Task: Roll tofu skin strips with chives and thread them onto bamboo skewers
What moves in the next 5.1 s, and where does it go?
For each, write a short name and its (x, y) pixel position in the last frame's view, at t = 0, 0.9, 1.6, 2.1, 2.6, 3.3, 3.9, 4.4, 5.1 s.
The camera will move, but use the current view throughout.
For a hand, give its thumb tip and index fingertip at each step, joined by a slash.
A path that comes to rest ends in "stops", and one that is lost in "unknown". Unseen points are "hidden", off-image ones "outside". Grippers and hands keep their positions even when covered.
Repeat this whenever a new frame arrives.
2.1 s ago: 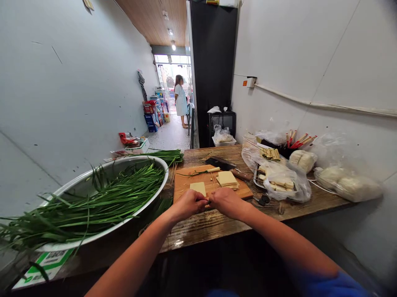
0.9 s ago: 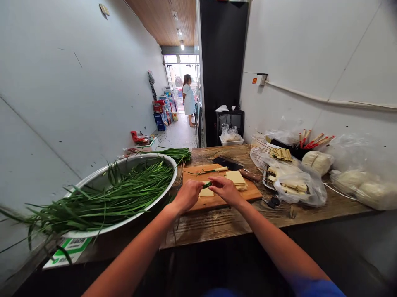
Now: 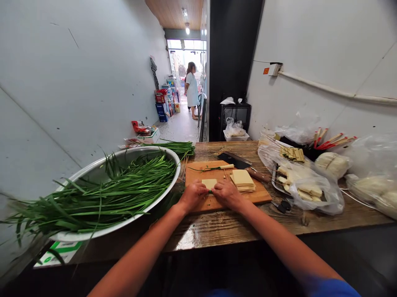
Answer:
left hand: (209, 191)/(209, 196) (209, 196)/(207, 194) (208, 195)/(208, 194) (210, 194)/(208, 196) (209, 190)/(209, 193) (207, 192)/(208, 192) (205, 186)/(206, 187) (206, 189)/(206, 190) (204, 184)/(206, 184)

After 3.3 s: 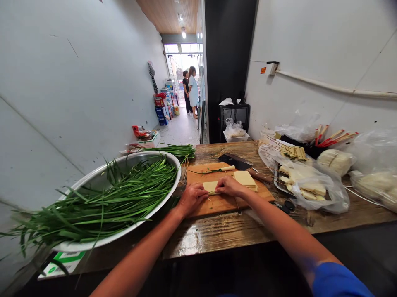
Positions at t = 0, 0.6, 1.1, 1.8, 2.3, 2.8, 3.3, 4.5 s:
left hand: (209, 196)/(209, 195) (207, 189)/(207, 190) stops

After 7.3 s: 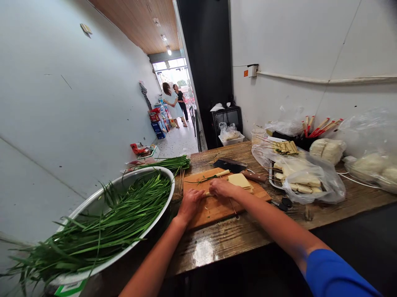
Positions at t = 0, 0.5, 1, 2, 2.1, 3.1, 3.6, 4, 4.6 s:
bamboo skewer: hidden (226, 192) (231, 197) (226, 229) (224, 230) (212, 224) stops
tofu skin roll with chives: (222, 173) (222, 173) (225, 179) (220, 210) (218, 210) (211, 206) stops
right hand: (213, 193)/(214, 195) (229, 199)/(232, 200) (241, 212)/(242, 212) (242, 256)/(233, 242) (238, 254)/(229, 241) (221, 245)/(216, 234) (221, 246)/(216, 233) stops

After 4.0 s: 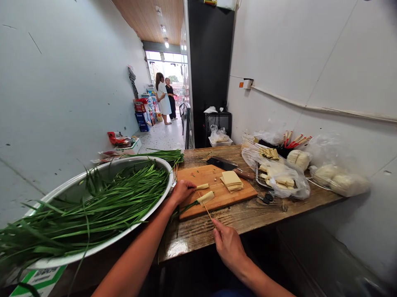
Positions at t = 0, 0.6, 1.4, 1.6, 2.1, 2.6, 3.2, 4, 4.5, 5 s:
pale tofu skin sheet: (202, 186) (202, 187) (202, 186) (201, 186) (201, 186) (200, 185) (203, 183) (198, 180) (198, 180) (192, 171)
bamboo skewer: (208, 212) (206, 214) (205, 209) (206, 207) (206, 203) (206, 201) (214, 201) (210, 196) (210, 195) (202, 185)
tofu skin roll with chives: (206, 196) (205, 197) (204, 195) (203, 194) (202, 190) (202, 189) (204, 186) (199, 183) (199, 183) (192, 175)
left hand: (195, 189)/(197, 188) (194, 189)/(197, 188) (194, 188)/(197, 188) (195, 188)/(197, 188) (194, 188)/(197, 188) (191, 182)/(196, 181) (199, 187)/(201, 183) (194, 183)/(195, 182) (194, 183)/(195, 185) (187, 176)/(191, 170)
right hand: (217, 230)/(211, 220) (214, 230)/(209, 221) (211, 225)/(205, 219) (211, 222)/(205, 219) (208, 215)/(206, 218) (206, 212)/(205, 216) (209, 220)/(206, 222) (204, 214)/(202, 216) (204, 213)/(202, 215) (195, 200)/(194, 198)

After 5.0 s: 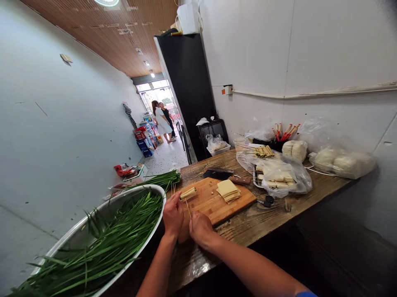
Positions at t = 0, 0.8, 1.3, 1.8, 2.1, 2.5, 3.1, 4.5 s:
pale tofu skin sheet: (227, 187) (224, 188) (224, 188) (225, 188) (223, 184) (206, 186) (208, 206) hidden
left hand: (180, 200)/(183, 192) (192, 221)/(196, 213) (196, 228)/(198, 235) (217, 203)/(221, 203) (221, 187)/(224, 188) (200, 184)/(203, 185) (203, 214)/(205, 218) (84, 286)/(97, 278)
right hand: (192, 223)/(192, 220) (228, 193)/(229, 195) (229, 191)/(228, 194) (230, 191)/(229, 194) (226, 183)/(225, 185) (210, 187)/(212, 184) (216, 208)/(214, 207) (146, 225)/(148, 222)

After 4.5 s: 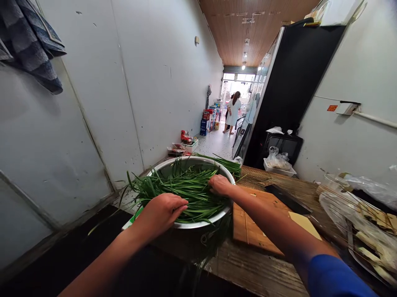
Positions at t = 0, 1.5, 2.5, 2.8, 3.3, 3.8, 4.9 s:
long green chive strands: (207, 186) (202, 189) (275, 190) (295, 190) (289, 188) (285, 189) (312, 204)
left hand: (187, 207)/(189, 206) (189, 194)/(192, 195) (276, 194)/(276, 191) (286, 193)/(279, 199) (283, 196)/(279, 197) (283, 197)/(280, 205) (311, 205)/(302, 209)
right hand: (212, 189)/(213, 188) (214, 188)/(213, 188) (281, 193)/(278, 194) (314, 183)/(311, 192) (297, 193)/(294, 191) (289, 200)/(285, 195) (318, 215)/(316, 217)

